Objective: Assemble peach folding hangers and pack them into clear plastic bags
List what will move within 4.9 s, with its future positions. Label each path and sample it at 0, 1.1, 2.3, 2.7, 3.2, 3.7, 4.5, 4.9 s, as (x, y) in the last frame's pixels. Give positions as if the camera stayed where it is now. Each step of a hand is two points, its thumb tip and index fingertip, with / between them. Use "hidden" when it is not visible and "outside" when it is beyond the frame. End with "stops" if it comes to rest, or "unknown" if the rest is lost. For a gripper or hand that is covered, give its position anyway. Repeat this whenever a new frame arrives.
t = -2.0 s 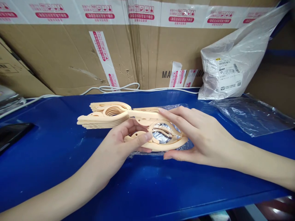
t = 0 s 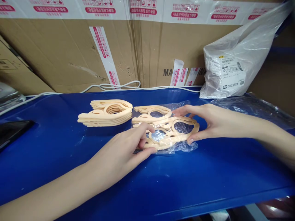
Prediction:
peach folding hanger: (174, 131) (166, 137) (174, 135) (175, 131) (173, 129) (175, 131) (168, 136) (168, 137)
clear plastic bag: (166, 128) (174, 131) (174, 131) (175, 130) (174, 129) (174, 131) stops
left hand: (153, 146)/(156, 135) (153, 146)/(151, 139) (154, 146)/(155, 144) (154, 147)/(157, 143) (153, 146)/(166, 143) (154, 148)/(163, 136) (153, 146)/(163, 126) (153, 147)/(166, 134)
right hand: (190, 141)/(173, 115) (196, 137)/(192, 131) (183, 129)/(177, 119) (180, 122)/(180, 115) (178, 119)/(178, 114) (175, 118)/(173, 114) (181, 130)/(173, 106) (187, 134)/(173, 111)

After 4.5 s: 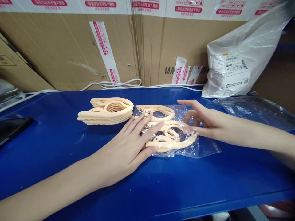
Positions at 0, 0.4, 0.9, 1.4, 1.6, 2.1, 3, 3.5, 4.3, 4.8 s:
peach folding hanger: (171, 135) (170, 136) (163, 137) (159, 137) (158, 137) stops
peach folding hanger: (106, 107) (106, 107) (106, 107) (106, 107) (106, 107) (106, 107) (108, 107) (115, 103) (167, 126) (165, 125)
left hand: (155, 145)/(165, 125) (155, 146)/(169, 133) (158, 149)/(163, 126) (158, 155)/(161, 128) (159, 153)/(162, 127) (161, 151)/(160, 125) (99, 113)/(105, 93) (110, 110)/(112, 84) (159, 152)/(162, 105) (160, 148)/(161, 104)
right hand: (184, 129)/(175, 105) (191, 134)/(176, 109) (185, 145)/(167, 109) (181, 142)/(165, 109) (180, 142)/(166, 110) (179, 137)/(166, 108) (198, 128)/(181, 103) (199, 106)/(190, 97) (189, 124)/(175, 103) (190, 134)/(178, 99)

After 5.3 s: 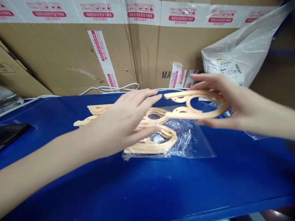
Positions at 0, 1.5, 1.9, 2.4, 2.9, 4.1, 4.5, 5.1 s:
peach folding hanger: (197, 104) (189, 118) (185, 123) (168, 124) (160, 122) (155, 123) (152, 121) (152, 121)
left hand: (161, 128)/(163, 100) (130, 135)/(129, 133) (133, 135)/(130, 132) (130, 133)/(129, 129) (133, 132)/(132, 129) (132, 142)/(119, 154) (120, 130)/(104, 138) (90, 121)/(96, 95)
right hand: (198, 123)/(190, 81) (193, 131)/(179, 101) (189, 138)/(173, 104) (182, 136)/(169, 105) (176, 130)/(168, 106) (175, 140)/(161, 113) (179, 137)/(164, 111) (187, 111)/(182, 99)

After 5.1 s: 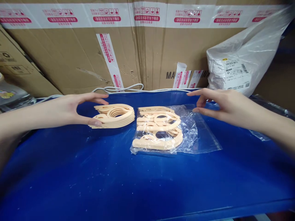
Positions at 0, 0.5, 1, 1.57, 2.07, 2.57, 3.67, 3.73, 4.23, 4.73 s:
peach folding hanger: (158, 140) (158, 140) hidden hidden (155, 123) (148, 122) (148, 105) stops
peach folding hanger: (159, 122) (159, 122) (159, 122) (159, 122) (156, 117) (153, 111) (150, 98) stops
clear plastic bag: (174, 130) (174, 130) (179, 128) (169, 122) (159, 123) (152, 115) (152, 100) stops
clear plastic bag: (266, 117) (266, 117) (266, 117) (266, 117) (266, 117) (266, 117) (266, 117) (266, 117) (218, 134) (168, 151)
left hand: (100, 119)/(105, 94) (112, 117)/(114, 93) (188, 163)/(186, 129) (180, 127)/(197, 115) (172, 129)/(177, 134) (166, 135)/(168, 129) (110, 113)/(113, 84) (107, 111)/(111, 85) unknown
right hand: (194, 110)/(188, 98) (196, 108)/(194, 97) (189, 107)/(186, 92) (173, 101)/(171, 89) (162, 102)/(162, 101) (161, 102)/(162, 101) (180, 89)/(178, 83) (195, 90)/(193, 87) unknown

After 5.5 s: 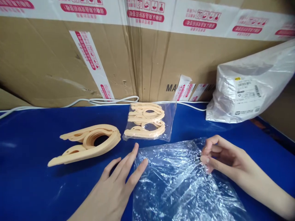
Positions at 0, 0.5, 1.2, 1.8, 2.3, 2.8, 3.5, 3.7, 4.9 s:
peach folding hanger: (88, 142) (88, 142) (88, 142) (88, 142) (88, 142) (88, 142) (93, 143) (136, 173) (176, 195)
clear plastic bag: (182, 183) (181, 177) (174, 182) (175, 194) (174, 207) (174, 217) stops
left hand: (140, 210)/(148, 162) (145, 202)/(147, 155) (133, 195)/(141, 162) outside/(140, 168) outside/(144, 185) unknown
right hand: (200, 161)/(207, 154) (201, 170)/(205, 157) (205, 217)/(176, 179) outside/(188, 166) (217, 212)/(191, 162) (210, 203)/(189, 161) (204, 187)/(195, 170) (208, 189)/(197, 166) outside/(183, 182)

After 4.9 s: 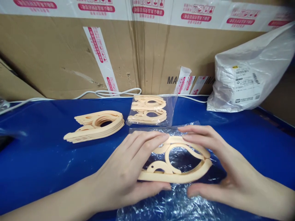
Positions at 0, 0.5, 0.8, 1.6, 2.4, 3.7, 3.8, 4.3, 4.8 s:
peach folding hanger: (175, 160) (194, 150) (189, 147) (182, 142) (161, 143) (152, 142) stops
clear plastic bag: (173, 184) (173, 184) (177, 178) stops
left hand: (170, 184)/(167, 139) (169, 179)/(163, 124) (159, 162)/(164, 136) (163, 171)/(175, 155) (162, 191)/(179, 177) (160, 177)/(170, 163) (159, 177)/(169, 163) (160, 193)/(170, 175) (88, 130)/(102, 101)
right hand: (188, 183)/(180, 140) (201, 169)/(195, 124) unknown

